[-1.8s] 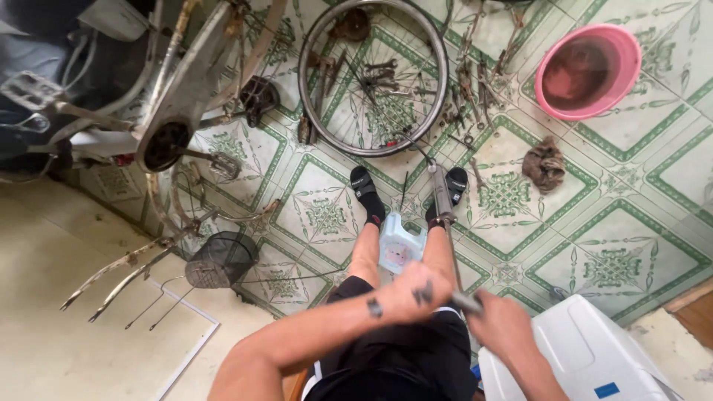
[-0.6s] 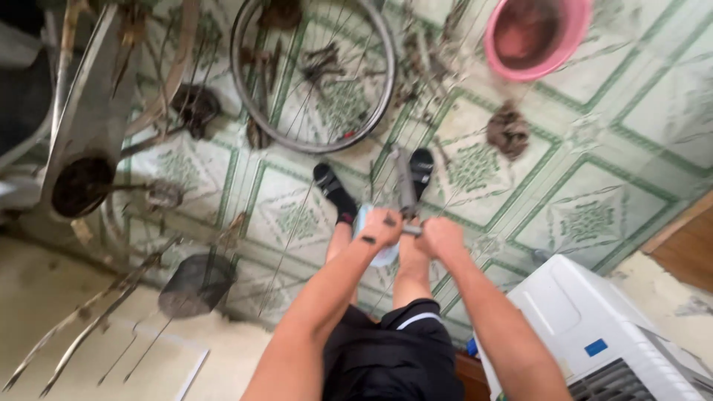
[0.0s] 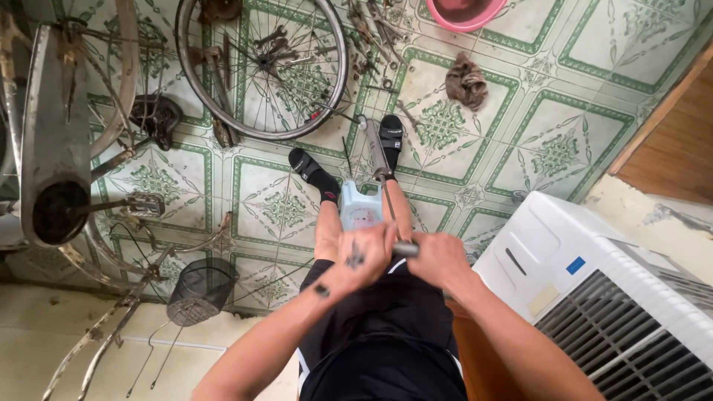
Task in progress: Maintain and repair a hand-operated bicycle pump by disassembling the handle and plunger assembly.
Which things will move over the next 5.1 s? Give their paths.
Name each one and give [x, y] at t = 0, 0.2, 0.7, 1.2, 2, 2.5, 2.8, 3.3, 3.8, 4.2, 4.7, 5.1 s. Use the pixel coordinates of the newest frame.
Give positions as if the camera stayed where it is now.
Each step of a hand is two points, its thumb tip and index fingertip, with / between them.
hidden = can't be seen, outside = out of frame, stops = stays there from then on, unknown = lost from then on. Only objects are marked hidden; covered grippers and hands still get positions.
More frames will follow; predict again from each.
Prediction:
grey bicycle floor pump: [380, 162] [383, 156] [377, 149] [386, 155] [406, 146] [398, 148] [401, 146] [368, 144] [366, 140] [364, 140] [358, 147] [361, 129]
left hand: [396, 231]/[387, 239] [390, 187]/[381, 196] [374, 163]/[367, 171] [384, 180]/[373, 188] [404, 168]/[397, 169] [391, 161]/[385, 167] [391, 183]/[384, 182] [377, 173]/[371, 175] [373, 160]/[368, 164] [383, 171]/[375, 176] [390, 171]/[384, 177] [384, 151]/[378, 156]
right hand: [415, 252]/[415, 245] [400, 219]/[407, 217] [388, 197]/[390, 195] [398, 209]/[403, 196] [405, 208]/[407, 202] [402, 200]/[404, 195] [408, 220]/[408, 214] [382, 204]/[391, 205] [377, 185]/[384, 186] [391, 203]/[396, 194] [399, 203]/[404, 200] [392, 181]/[400, 183]

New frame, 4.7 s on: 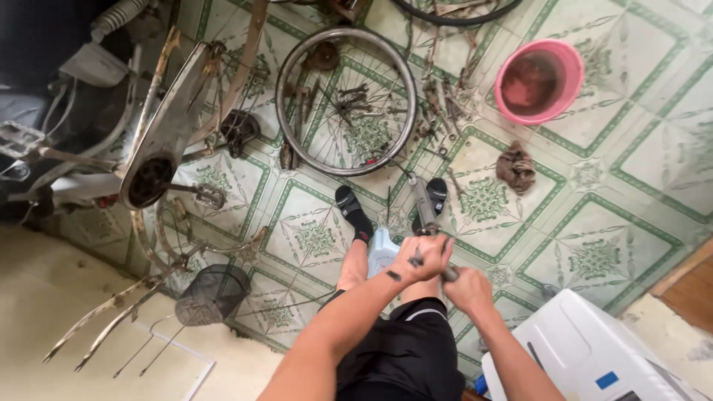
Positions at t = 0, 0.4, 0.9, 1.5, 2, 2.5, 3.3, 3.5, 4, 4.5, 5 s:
grey bicycle floor pump: [426, 212] [430, 197] [436, 185] [439, 212] [431, 193] [430, 185] [432, 206] [429, 203] [429, 195] [436, 196] [443, 206]
left hand: [453, 242]/[444, 245] [447, 222]/[439, 225] [439, 202]/[432, 208] [473, 260]/[462, 262] [444, 212]/[435, 215] [436, 202]/[428, 205] [450, 237]/[441, 240] [445, 227]/[437, 232] [431, 208]/[425, 214] [435, 221]/[426, 226] [451, 236]/[445, 233]
right hand: [446, 275]/[450, 274] [443, 252]/[448, 257] [442, 227]/[447, 231] [462, 294]/[470, 293] [438, 243]/[445, 248] [433, 231]/[440, 233] [440, 275]/[445, 279] [435, 261]/[442, 267] [427, 245]/[435, 250] [439, 254]/[445, 259] [442, 268]/[449, 270]

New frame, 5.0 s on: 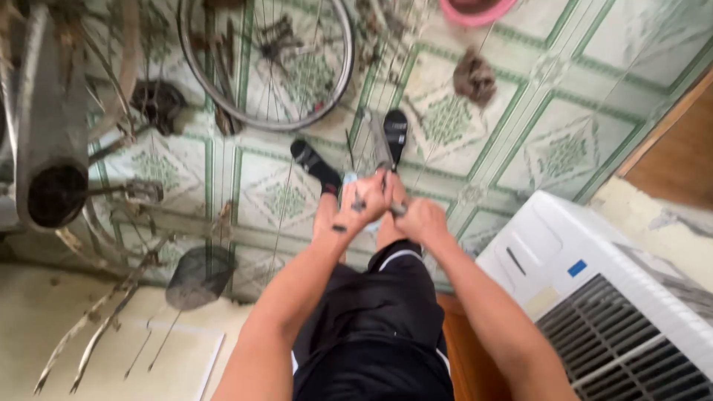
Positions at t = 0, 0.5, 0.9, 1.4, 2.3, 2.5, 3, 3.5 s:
grey bicycle floor pump: [380, 147] [378, 139] [380, 147] [385, 178] [375, 133] [373, 133] [370, 142] [370, 138]
left hand: [392, 180]/[387, 177] [381, 159]/[376, 168] [379, 161]/[375, 170] [407, 255]/[398, 256] [378, 156]/[373, 162] [378, 153]/[373, 160] [408, 222]/[400, 224] [387, 164]/[381, 168]
right hand: [394, 212]/[403, 211] [387, 194]/[400, 196] [390, 194]/[397, 194] [411, 288]/[415, 279] [391, 185]/[397, 184] [390, 181]/[394, 178] [428, 262]/[430, 248] [398, 195]/[405, 190]

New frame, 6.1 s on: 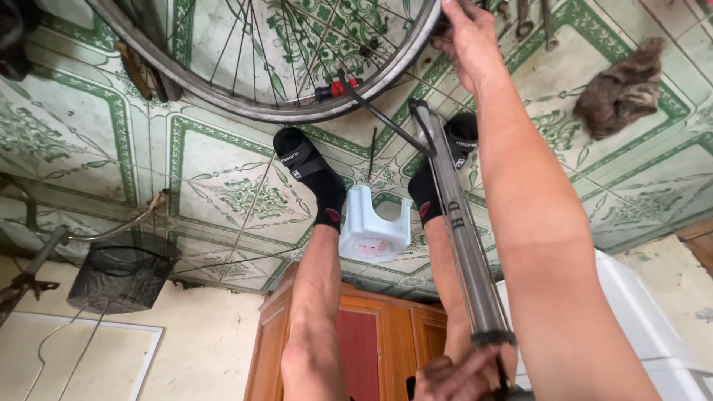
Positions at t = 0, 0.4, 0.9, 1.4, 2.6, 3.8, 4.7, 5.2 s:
grey bicycle floor pump: [459, 228] [453, 273] [497, 366] outside [559, 388] [517, 329] outside [523, 386]
left hand: outside outside/[474, 379] outside outside outside outside outside outside
right hand: outside [530, 295]/[517, 237] outside outside outside outside outside outside

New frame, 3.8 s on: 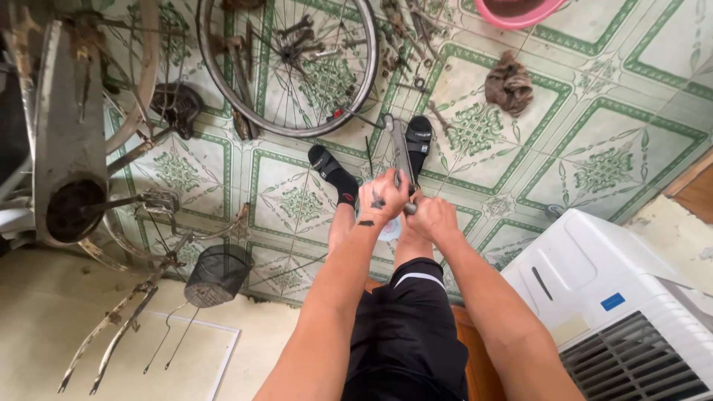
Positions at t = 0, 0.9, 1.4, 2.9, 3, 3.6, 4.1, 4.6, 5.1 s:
grey bicycle floor pump: [401, 156] [408, 196] [410, 182] [402, 168] [406, 174] [402, 159] [385, 145] [394, 191] [394, 191]
left hand: [402, 173]/[395, 179] [417, 244]/[412, 237] [415, 213]/[413, 215] [397, 236]/[398, 230] [398, 244]/[405, 233] [396, 220]/[388, 226] [400, 205]/[399, 180] [306, 82]/[310, 64] [347, 99]/[340, 92]
right hand: [406, 209]/[416, 205] [419, 277]/[427, 269] [416, 242]/[426, 243] [369, 40]/[374, 40] [369, 43]/[368, 46] [369, 40]/[376, 41] [411, 80]/[419, 68] [426, 96]/[429, 67] [445, 122]/[449, 93]

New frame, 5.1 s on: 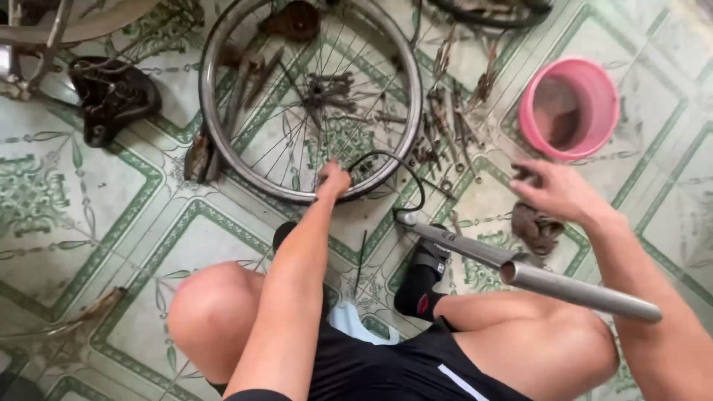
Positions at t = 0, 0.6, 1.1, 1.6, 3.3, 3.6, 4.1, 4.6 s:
spoked bicycle wheel: [312, 96] [312, 96] [312, 96] [312, 96] [312, 96] [312, 96] [312, 96] [313, 75]
left hand: [340, 170]/[333, 162] [350, 159]/[324, 152] [345, 163]/[335, 157] [348, 163]/[346, 162] [338, 92]/[329, 59] [276, 114]/[248, 103] [205, 133]/[201, 136] [225, 159]/[224, 158]
right hand: [515, 179]/[516, 152] [389, 242]/[385, 232] [347, 143]/[351, 139] [339, 153]/[340, 155] [569, 397]/[581, 343] [566, 306]/[613, 250] [373, 188]/[374, 187] [379, 163]/[372, 164]

